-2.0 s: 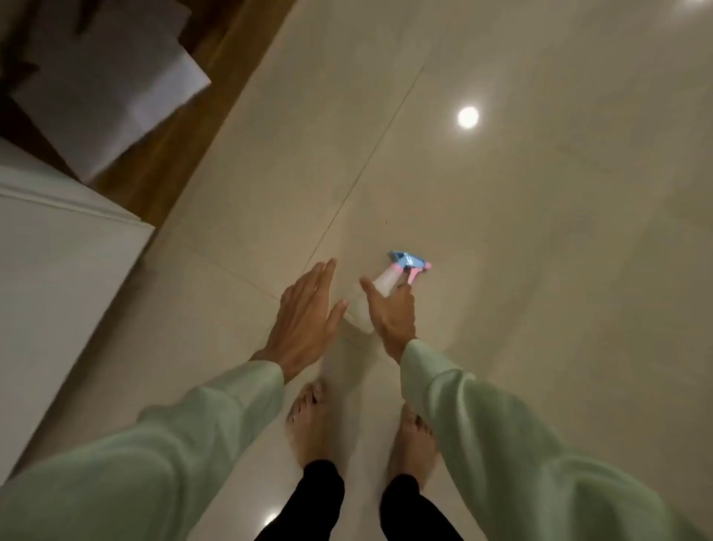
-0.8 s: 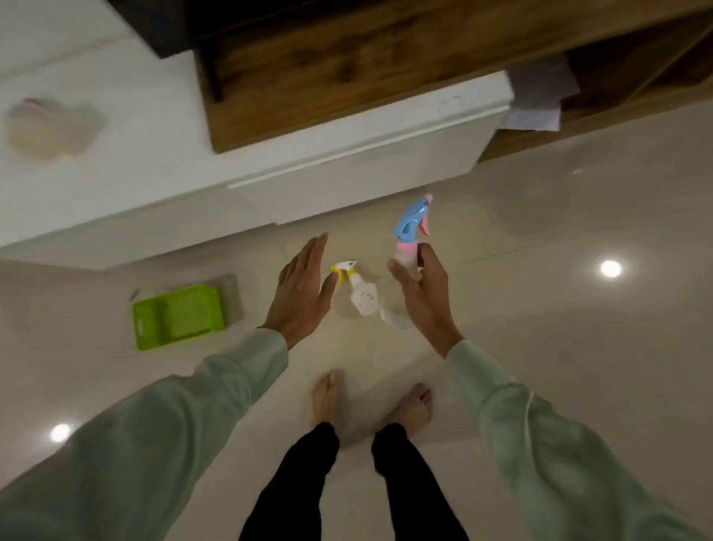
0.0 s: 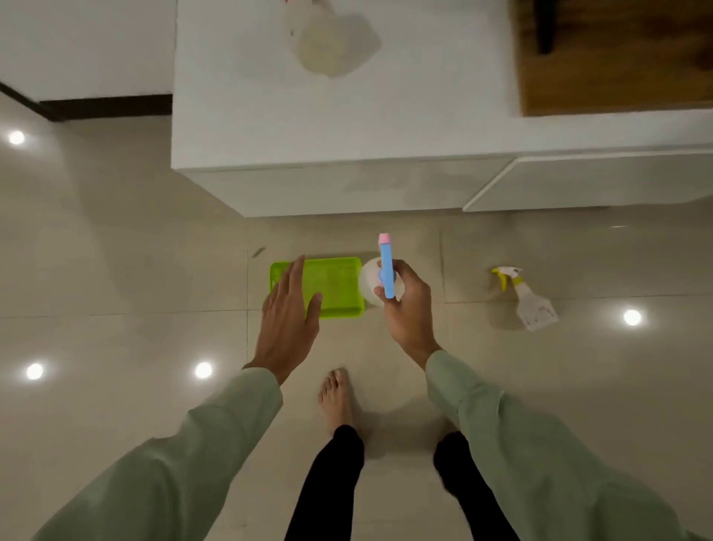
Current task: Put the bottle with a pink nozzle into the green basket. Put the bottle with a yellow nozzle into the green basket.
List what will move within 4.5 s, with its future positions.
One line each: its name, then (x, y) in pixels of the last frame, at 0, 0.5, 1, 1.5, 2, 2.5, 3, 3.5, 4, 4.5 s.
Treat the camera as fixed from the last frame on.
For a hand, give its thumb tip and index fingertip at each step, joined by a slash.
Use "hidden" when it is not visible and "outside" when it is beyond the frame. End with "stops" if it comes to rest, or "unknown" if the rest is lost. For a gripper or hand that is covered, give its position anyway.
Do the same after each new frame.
spray bottle with blue head and pink nozzle: (382, 278) (340, 273) stops
spray bottle with yellow nozzle: (529, 301) (529, 301) (529, 301) (529, 301) (529, 301) (521, 312) (494, 332) (524, 323) (452, 290) (284, 282)
left hand: (317, 293)/(300, 256) (306, 277)/(297, 253) (311, 295)/(305, 266) (454, 313)/(450, 274) (549, 314)/(547, 284) (506, 300)/(505, 278) (494, 314)/(491, 291) (498, 320)/(493, 292) (394, 297)/(380, 262) (236, 285)/(226, 258)
right hand: (381, 290)/(379, 270) (341, 280)/(339, 270) (354, 300)/(355, 265) (499, 313)/(524, 281) (576, 317)/(591, 296) (517, 303)/(523, 302) (489, 321)/(495, 318) (519, 313)/(524, 308) (441, 284)/(455, 275) (279, 276)/(290, 268)

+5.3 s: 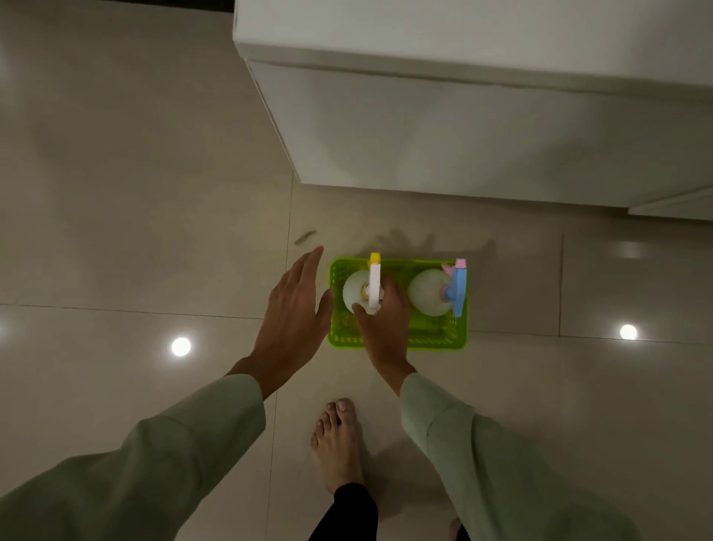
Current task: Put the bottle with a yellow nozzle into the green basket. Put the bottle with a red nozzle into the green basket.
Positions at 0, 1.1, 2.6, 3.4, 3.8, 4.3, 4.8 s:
spray bottle with white head and red collar: outside outside (452, 335) (404, 321) (412, 325) stops
left hand: (330, 288)/(318, 247) outside (397, 313)/(386, 252) (371, 313)/(362, 274) (373, 307)/(357, 267) (370, 282)/(352, 287) (373, 280)/(357, 292)
right hand: (353, 308)/(369, 285) outside (444, 331)/(467, 320) (400, 334)/(406, 316) (431, 333)/(456, 316) (448, 286)/(454, 285) (450, 284)/(454, 286)

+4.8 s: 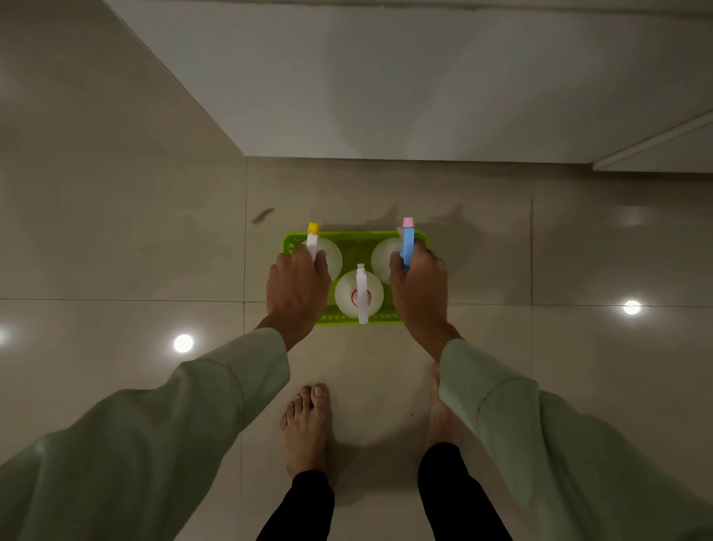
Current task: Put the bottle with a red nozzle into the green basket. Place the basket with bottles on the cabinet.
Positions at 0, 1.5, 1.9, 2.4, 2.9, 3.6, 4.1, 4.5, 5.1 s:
spray bottle with blue head and pink nozzle: (396, 254) (390, 258) (389, 255) (392, 256) (395, 258) (412, 242) (622, 19) outside outside
spray bottle with yellow nozzle: (320, 257) (316, 258) (317, 258) (316, 257) (314, 259) (310, 242) (307, 14) outside outside
spray bottle with white head and red collar: (360, 294) (354, 293) (356, 294) (356, 294) (356, 294) (364, 287) (478, 134) outside outside
green plastic basket: (358, 277) (358, 277) (358, 277) (358, 277) (358, 277) (362, 267) (439, 135) outside outside
left hand: (317, 250)/(304, 264) (317, 251)/(301, 261) (316, 243)/(299, 243) (314, 243)/(299, 256) (277, 259)/(265, 252) (273, 267)/(281, 273) (170, 64)/(187, 96) outside outside
right hand: (399, 250)/(406, 253) (346, 289)/(361, 283) (385, 249)/(409, 245) (397, 247)/(411, 252) (425, 288)/(446, 267) (443, 277)/(435, 264) outside/(710, 84) outside outside

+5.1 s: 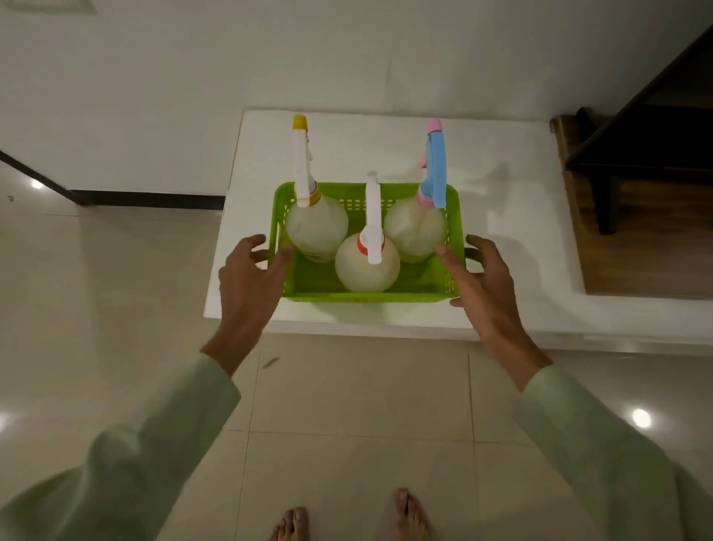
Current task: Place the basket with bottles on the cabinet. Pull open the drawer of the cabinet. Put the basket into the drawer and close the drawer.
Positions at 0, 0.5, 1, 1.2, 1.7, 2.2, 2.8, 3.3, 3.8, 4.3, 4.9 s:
spray bottle with blue head and pink nozzle: (420, 214) (420, 214) (420, 214) (420, 214) (420, 214) (420, 214) (420, 214) (422, 213) (433, 253) (448, 364) (425, 376)
spray bottle with yellow nozzle: (314, 212) (314, 212) (314, 212) (314, 212) (314, 212) (314, 212) (314, 212) (315, 213) (317, 255) (330, 368) (345, 368)
spray bottle with white head and red collar: (369, 252) (369, 252) (369, 252) (369, 252) (369, 252) (369, 252) (369, 252) (370, 252) (379, 302) (395, 424) (385, 408)
green plastic basket: (368, 243) (368, 243) (368, 243) (368, 243) (368, 243) (368, 243) (368, 243) (368, 240) (375, 280) (389, 393) (382, 391)
white cabinet drawer: (390, 337) (390, 337) (375, 315) (380, 332) (388, 378) (392, 405) (390, 417) stops
left hand: (284, 244)/(267, 236) (320, 347)/(329, 351) (303, 331)/(327, 325) (311, 353)/(328, 353) (341, 419)/(339, 394) (334, 489)/(338, 468) (346, 423)/(349, 394) (284, 249)/(269, 225) (270, 301)/(283, 287) (290, 421)/(293, 388) (314, 400)/(316, 375)
right hand: (444, 246)/(461, 238) (404, 352)/(386, 354) (426, 336)/(395, 327) (420, 356)/(395, 355) (385, 419)/(386, 392) (412, 502)/(391, 467) (399, 412)/(405, 388) (443, 266)/(450, 235) (473, 312)/(462, 299) (483, 415)/(469, 379) (446, 399)/(443, 382)

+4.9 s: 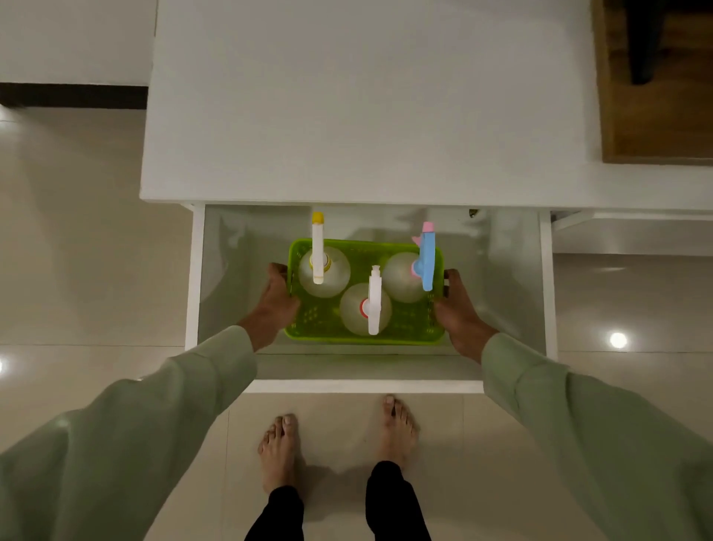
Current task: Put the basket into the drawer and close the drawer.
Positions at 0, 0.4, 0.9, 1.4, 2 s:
spray bottle with blue head and pink nozzle: (412, 273) (404, 278) (402, 278) (402, 278) (403, 239)
spray bottle with yellow nozzle: (323, 268) (324, 277) (323, 279) (323, 279) (325, 239)
spray bottle with white head and red collar: (368, 307) (366, 310) (365, 314) (365, 314) (368, 272)
green plastic basket: (365, 292) (364, 299) (365, 299) (365, 299) (365, 258)
white cabinet drawer: (371, 307) (371, 307) (371, 307) (369, 306) (371, 277)
left hand: (289, 301)/(290, 275) (299, 309)/(295, 285) (293, 315)/(273, 284) (348, 391)/(351, 360) (343, 335)/(341, 271)
right hand: (434, 297)/(431, 280) (425, 295)/(427, 284) (438, 317)/(450, 290) (390, 385)/(388, 363) (398, 333)/(407, 292)

